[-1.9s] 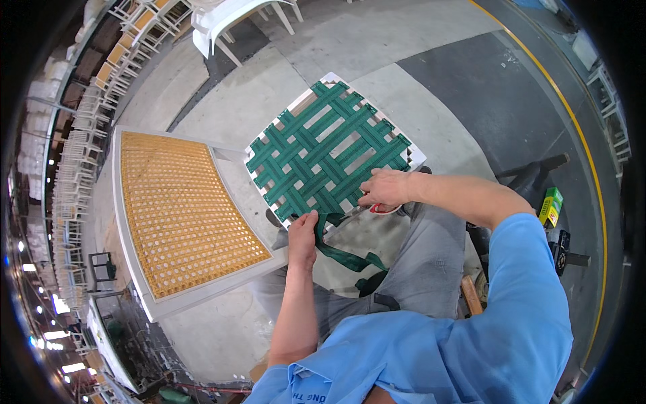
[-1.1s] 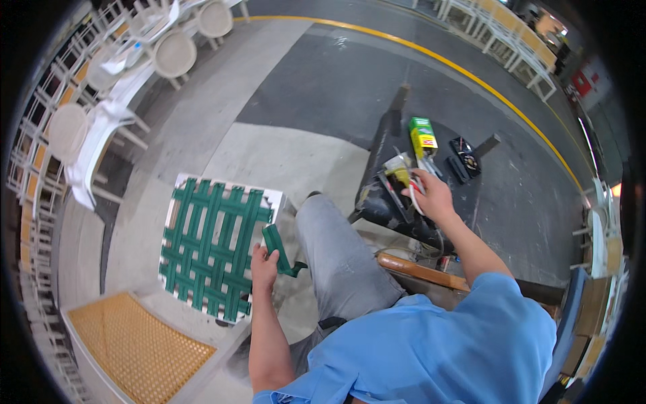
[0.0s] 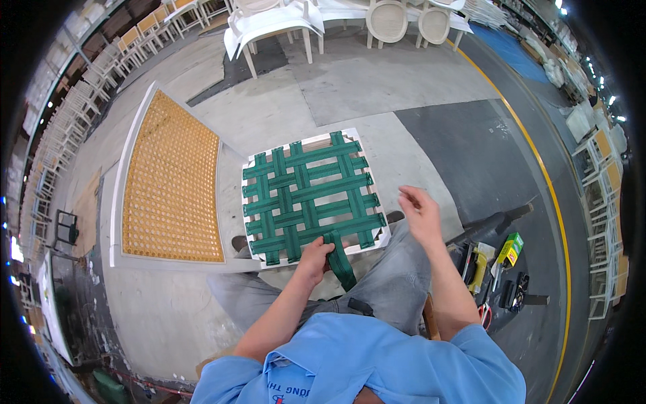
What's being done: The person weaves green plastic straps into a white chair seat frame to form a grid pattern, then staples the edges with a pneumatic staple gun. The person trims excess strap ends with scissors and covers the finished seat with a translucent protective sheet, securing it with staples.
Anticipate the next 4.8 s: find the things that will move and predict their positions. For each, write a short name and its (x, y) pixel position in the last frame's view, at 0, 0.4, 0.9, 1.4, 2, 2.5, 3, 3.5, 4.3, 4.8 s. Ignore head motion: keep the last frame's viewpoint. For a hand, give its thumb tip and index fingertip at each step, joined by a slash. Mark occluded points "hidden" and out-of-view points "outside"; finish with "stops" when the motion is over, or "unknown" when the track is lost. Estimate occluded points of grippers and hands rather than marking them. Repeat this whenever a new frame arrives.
long green webbing strap: (340, 265) (344, 244) (349, 239) (299, 252) (257, 266) (259, 269) (292, 233) (296, 221) (337, 243) (340, 234)
left hand: (332, 245)/(337, 238) (331, 219)/(334, 214) (337, 215)/(341, 211) (291, 238)/(300, 215) (244, 246)/(244, 221) (229, 284)/(243, 265) (252, 200)/(265, 187) (277, 197)/(289, 193) (323, 218)/(331, 217) (331, 214)/(342, 210)
right hand: (402, 199)/(402, 189) (368, 194)/(365, 187) (333, 200)/(346, 210) (349, 273)/(339, 256) (306, 291)/(283, 252) (281, 236)/(278, 229) (326, 264)/(333, 255) (306, 242)/(307, 227) (354, 215)/(351, 210) (329, 206)/(332, 210)

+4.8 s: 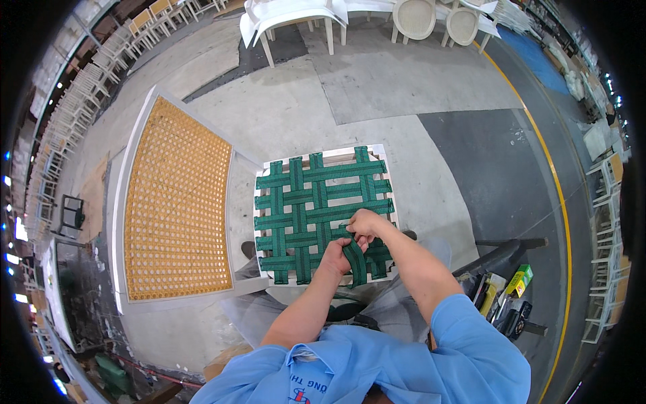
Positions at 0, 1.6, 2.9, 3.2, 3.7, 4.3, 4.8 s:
long green webbing strap: (355, 259) (355, 218) (347, 214) (350, 214) (352, 220) (352, 220) (357, 224)
left hand: (348, 237)/(359, 233) (364, 246)/(367, 249) (336, 167)/(337, 171) (341, 172)/(338, 165) (344, 178)/(339, 164) (347, 170)/(340, 153) (352, 168)/(346, 152)
right hand: (347, 229)/(349, 232) (355, 162)/(356, 166) (345, 170)/(346, 164) (348, 169)/(349, 167) (346, 152)/(347, 152) (343, 151)/(346, 149) (502, 255)/(504, 262)

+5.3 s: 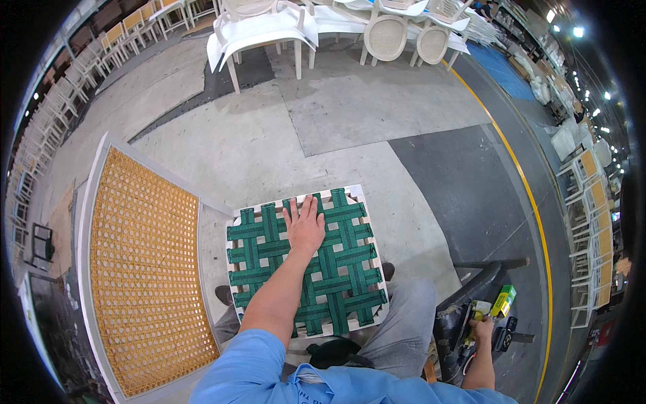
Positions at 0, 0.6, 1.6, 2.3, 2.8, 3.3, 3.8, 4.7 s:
long green webbing strap: (332, 275) (338, 279) (339, 278) (339, 277) (338, 270) (320, 279) (323, 273) (330, 293)
yellow pneumatic staple gun: (474, 323) (375, 238) (310, 209) (312, 212) (333, 211) (518, 317) (473, 313) (477, 331)
left hand: (322, 214)/(313, 196) (327, 214)/(318, 196) (322, 213)/(317, 199) (320, 214)/(317, 205) (326, 211)/(318, 196) (304, 204)/(301, 191) (321, 312)/(327, 319) (325, 302)/(320, 299)
right hand: (471, 322)/(478, 317) (399, 212)/(400, 214) (315, 190)/(323, 199) (316, 194)/(323, 201) (336, 193)/(342, 199) (510, 290)/(508, 293) (477, 296)/(471, 302) (425, 289)/(424, 278)

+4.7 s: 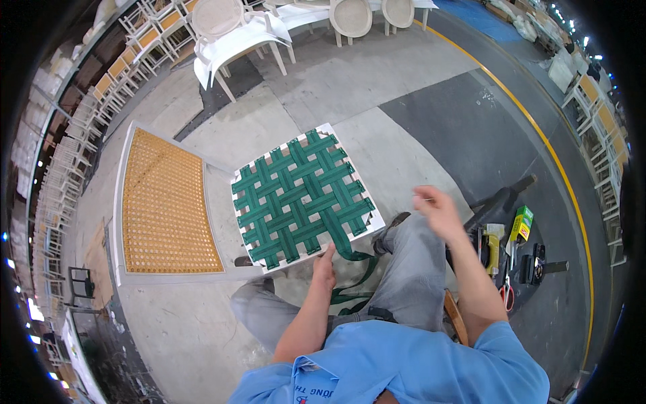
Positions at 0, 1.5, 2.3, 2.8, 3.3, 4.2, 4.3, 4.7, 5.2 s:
long green webbing strap: (337, 234) (340, 239) (338, 228) (339, 236) (340, 252) (340, 236) (332, 238) (336, 239) (347, 232)
yellow pneumatic staple gun: (491, 249) (491, 249) (491, 249) (491, 249) (491, 249) (491, 249) (491, 249) (497, 251) (480, 236)
left hand: (332, 241)/(330, 244) (343, 246)/(358, 253) (343, 238)/(356, 243) (343, 251)/(352, 254) (334, 252)/(343, 253) (334, 232)/(343, 229) (329, 230)/(335, 228) (332, 232)/(339, 231) (341, 230)/(347, 227)
right hand: (414, 200)/(414, 192) (349, 261)/(354, 261) (350, 241)/(351, 248) (347, 228)/(343, 235) (350, 237)/(344, 241) (356, 254)/(359, 262) (371, 234)/(368, 240) (490, 251)/(499, 248) (468, 224)/(472, 217)

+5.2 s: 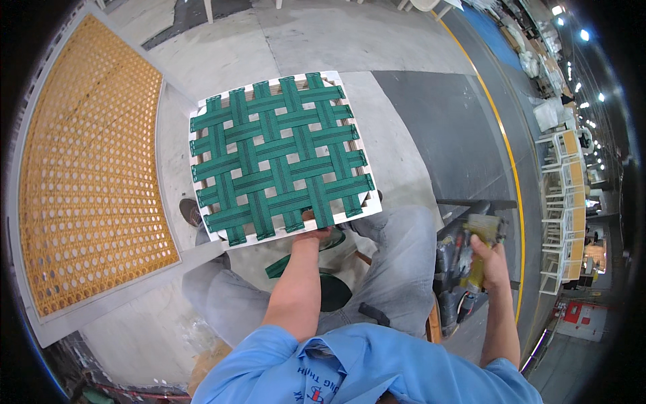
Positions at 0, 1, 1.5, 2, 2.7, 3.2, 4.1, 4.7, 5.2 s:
yellow pneumatic staple gun: (476, 252) (357, 241) (355, 246) (416, 244) (452, 267) (448, 262) (410, 245) (412, 251) (408, 246)
silver strip of staples: hidden hidden hidden hidden hidden hidden (478, 273) (472, 260) (421, 268)
left hand: (310, 201)/(318, 199) (319, 199)/(317, 201) (310, 203)/(317, 203) (306, 223)/(320, 233) (435, 276)/(438, 273) (443, 267)/(452, 268) (402, 264)/(403, 239) (412, 267)/(413, 239) (417, 270)/(411, 243)
right hand: (471, 240)/(471, 232) (336, 230)/(339, 232) (331, 233)/(336, 233) (419, 220)/(406, 225) (478, 243)/(443, 245) (469, 242)/(434, 242) (483, 282)/(479, 282) (481, 276)/(477, 270) (444, 277)/(434, 270)

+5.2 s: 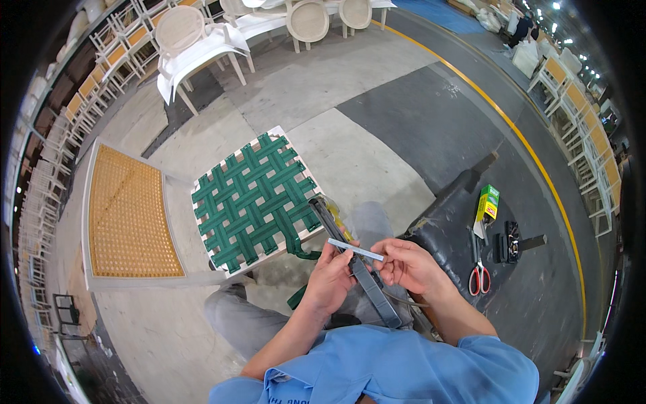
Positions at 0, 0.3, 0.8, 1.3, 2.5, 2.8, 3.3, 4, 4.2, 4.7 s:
long green webbing strap: (290, 236) (290, 236) (290, 236) (290, 236) (290, 236) (299, 236) (295, 234) (309, 234) stops
yellow pneumatic staple gun: (339, 234) (338, 231) (337, 237) (350, 232) (362, 231) (355, 233) (334, 243) (315, 249) stops
silver strip of staples: (356, 249) (359, 240) (342, 232) hidden hidden hidden hidden hidden hidden hidden
left hand: (348, 251)/(345, 231) (350, 246)/(347, 230) (362, 254)/(352, 230) (345, 244)/(357, 232) (348, 255)/(354, 232) (302, 251)/(291, 252) (306, 246)/(317, 259) (320, 251)/(317, 251) stops
right hand: (387, 252)/(374, 248) (383, 248)/(379, 237) (353, 246)/(353, 229) (362, 208)/(343, 228) (365, 213)/(356, 216) (349, 218)/(351, 225) (315, 233)/(322, 237) (297, 243)/(304, 248) (295, 243)/(300, 249) (293, 247)/(301, 252)

